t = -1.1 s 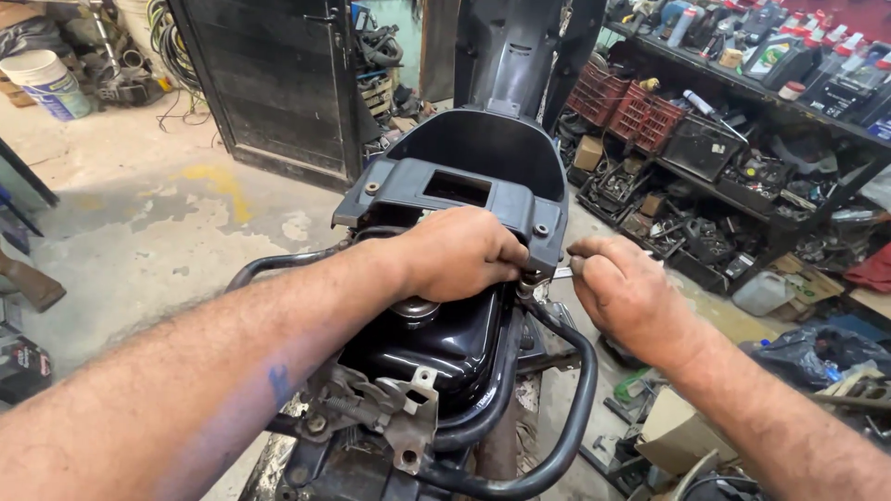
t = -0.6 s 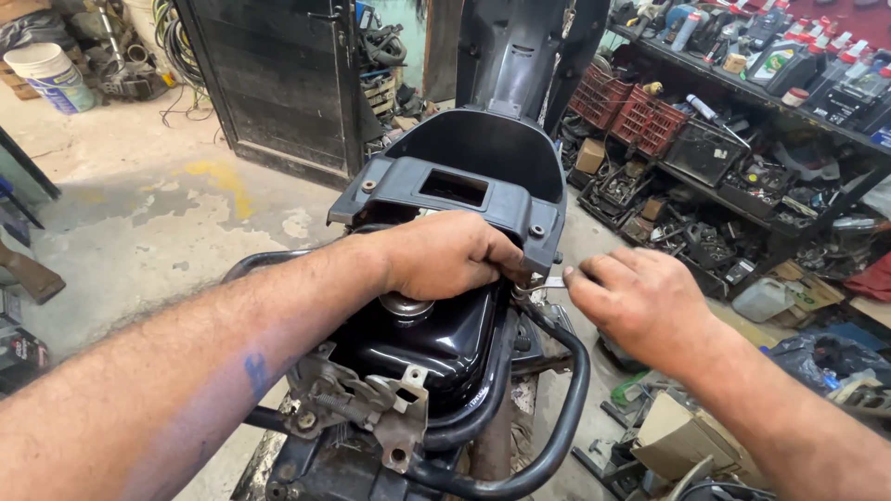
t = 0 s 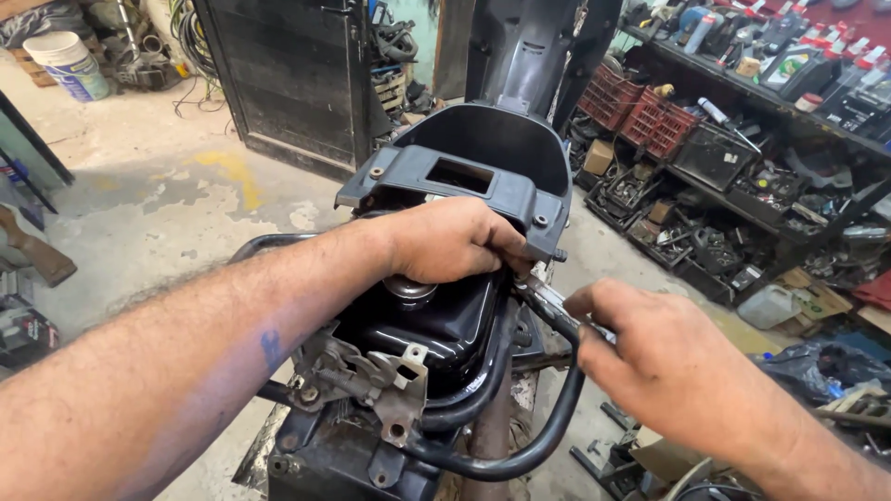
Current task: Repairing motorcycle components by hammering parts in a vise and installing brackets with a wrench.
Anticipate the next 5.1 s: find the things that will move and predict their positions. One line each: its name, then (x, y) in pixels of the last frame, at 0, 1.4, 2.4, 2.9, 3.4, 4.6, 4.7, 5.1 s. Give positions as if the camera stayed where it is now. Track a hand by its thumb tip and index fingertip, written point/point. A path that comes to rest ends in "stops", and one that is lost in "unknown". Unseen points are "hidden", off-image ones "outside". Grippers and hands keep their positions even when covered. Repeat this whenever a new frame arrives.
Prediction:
silver combination wrench: (568, 309) (583, 322) (607, 286) (607, 288) (606, 280) (586, 255) (599, 273) (587, 327)
left hand: (484, 265)/(539, 269) (493, 267)/(533, 273) (493, 267)/(535, 270) (492, 270)/(531, 270) (493, 268)/(535, 276) (513, 267)/(538, 279) (500, 270)/(536, 278) (496, 269)/(540, 270)
right hand: (583, 337)/(574, 322) (589, 353)/(607, 346) (636, 307)/(643, 290) (648, 307)/(656, 296) (642, 294)/(645, 282) (619, 247)/(612, 231) (643, 275)/(642, 265) (634, 377)/(662, 368)

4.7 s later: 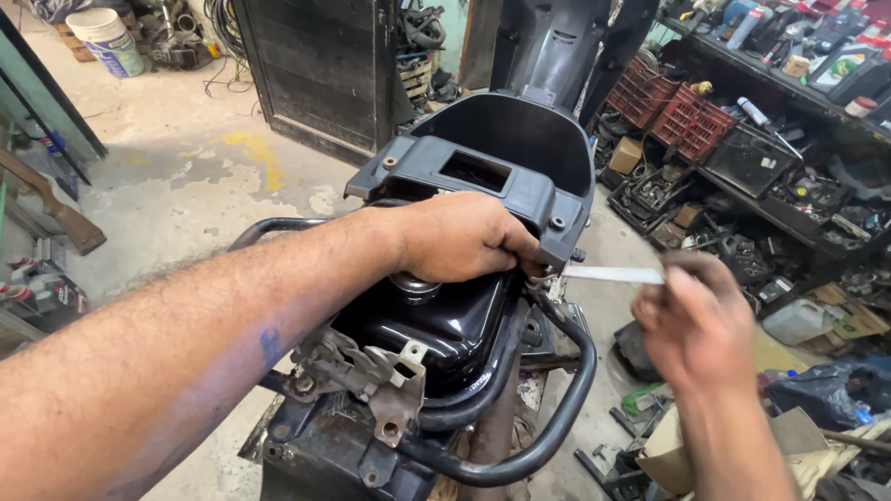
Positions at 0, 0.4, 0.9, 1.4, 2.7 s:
silver combination wrench: (615, 274) (598, 330) (588, 289) (583, 278) (620, 288)
left hand: (510, 265)/(548, 275) (506, 264)/(552, 268) (522, 251)/(561, 250) (528, 248)/(567, 250) (505, 253)/(552, 257)
right hand: (663, 279)/(663, 268) (644, 387)/(675, 380) (553, 299)/(553, 273) (526, 284)/(537, 265) (656, 294)/(644, 288)

